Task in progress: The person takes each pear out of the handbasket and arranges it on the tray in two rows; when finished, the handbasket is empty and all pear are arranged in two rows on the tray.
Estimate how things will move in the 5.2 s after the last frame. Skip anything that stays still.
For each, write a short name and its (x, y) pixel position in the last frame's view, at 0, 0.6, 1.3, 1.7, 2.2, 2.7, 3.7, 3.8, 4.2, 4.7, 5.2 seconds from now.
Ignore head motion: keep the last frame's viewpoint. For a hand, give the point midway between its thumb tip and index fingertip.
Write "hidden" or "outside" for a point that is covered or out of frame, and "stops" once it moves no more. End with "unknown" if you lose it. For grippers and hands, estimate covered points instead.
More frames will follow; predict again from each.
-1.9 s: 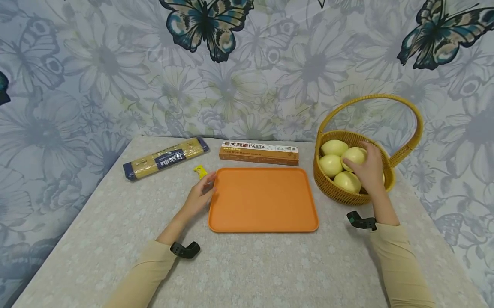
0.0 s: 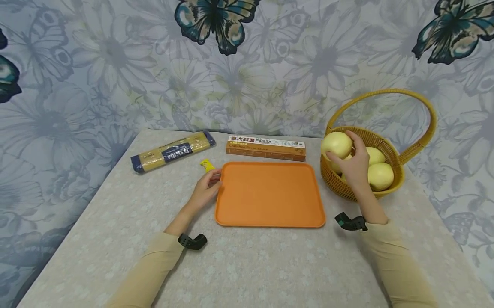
pale yellow pear: (337, 146) (276, 157) (249, 168) (249, 170) (248, 171) (244, 171) stops
right hand: (330, 141) (267, 154) (239, 165) (238, 168) (238, 168) (236, 169) (241, 165) (244, 162) (271, 155) (325, 147) (347, 148)

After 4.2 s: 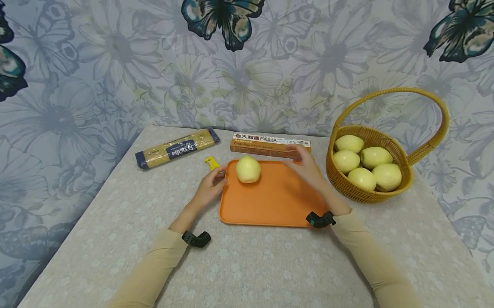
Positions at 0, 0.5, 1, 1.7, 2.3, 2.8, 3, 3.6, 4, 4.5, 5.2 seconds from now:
pale yellow pear: (361, 180) (361, 180) (361, 180) (361, 180) (363, 179) (362, 178) (365, 173) (368, 159) (348, 156) (308, 156) (280, 168)
right hand: (277, 153) (333, 146) (355, 148) (352, 159) (351, 168) (350, 166) (354, 161) (362, 148) (343, 145) (301, 147) (270, 161)

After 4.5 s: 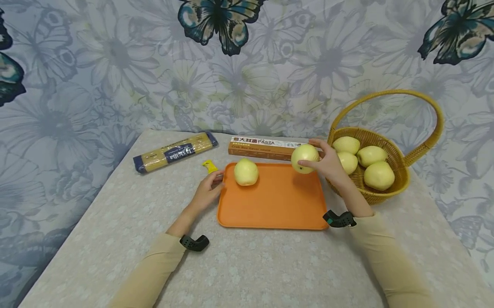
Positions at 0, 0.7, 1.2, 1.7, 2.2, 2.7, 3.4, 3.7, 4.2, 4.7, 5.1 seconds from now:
pale yellow pear: (305, 158) (278, 171) stops
right hand: (298, 150) (268, 163) (266, 167) (265, 166) (268, 163) (282, 154) (348, 140) (351, 141) (347, 147) (336, 155) (336, 156)

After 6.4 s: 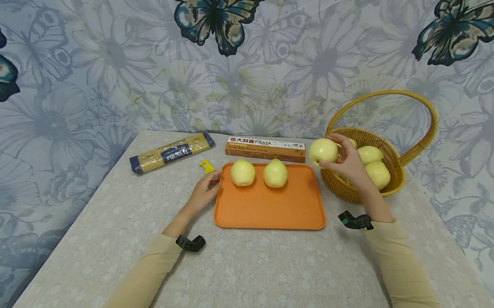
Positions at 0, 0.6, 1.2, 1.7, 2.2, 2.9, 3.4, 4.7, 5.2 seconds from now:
pale yellow pear: (323, 153) (302, 174) stops
right hand: (317, 148) (293, 170) (296, 170) (295, 171) (294, 172) (323, 152) (375, 152) (363, 167) (364, 163)

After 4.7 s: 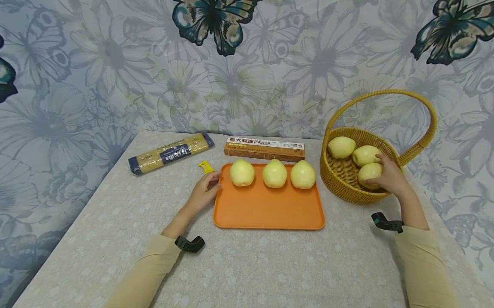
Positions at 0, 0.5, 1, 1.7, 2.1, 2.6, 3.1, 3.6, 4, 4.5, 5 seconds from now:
pale yellow pear: (371, 176) (371, 173) (373, 162) (313, 158) (262, 176) (247, 193) (245, 200) (242, 205) stops
right hand: (363, 167) (363, 163) (369, 152) (309, 151) (255, 171) (237, 190) (233, 199) (230, 203) (230, 202) (231, 199) (272, 157)

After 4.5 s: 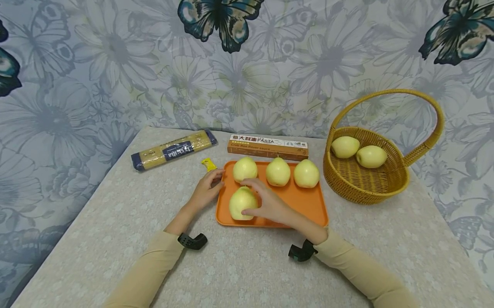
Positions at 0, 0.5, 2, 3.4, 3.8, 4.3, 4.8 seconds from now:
pale yellow pear: (371, 157) (371, 157) (371, 157) (371, 157) (377, 143) (370, 138) (332, 150)
right hand: (235, 197) (276, 155) (377, 132) (359, 146) (367, 134) (360, 130) (321, 144)

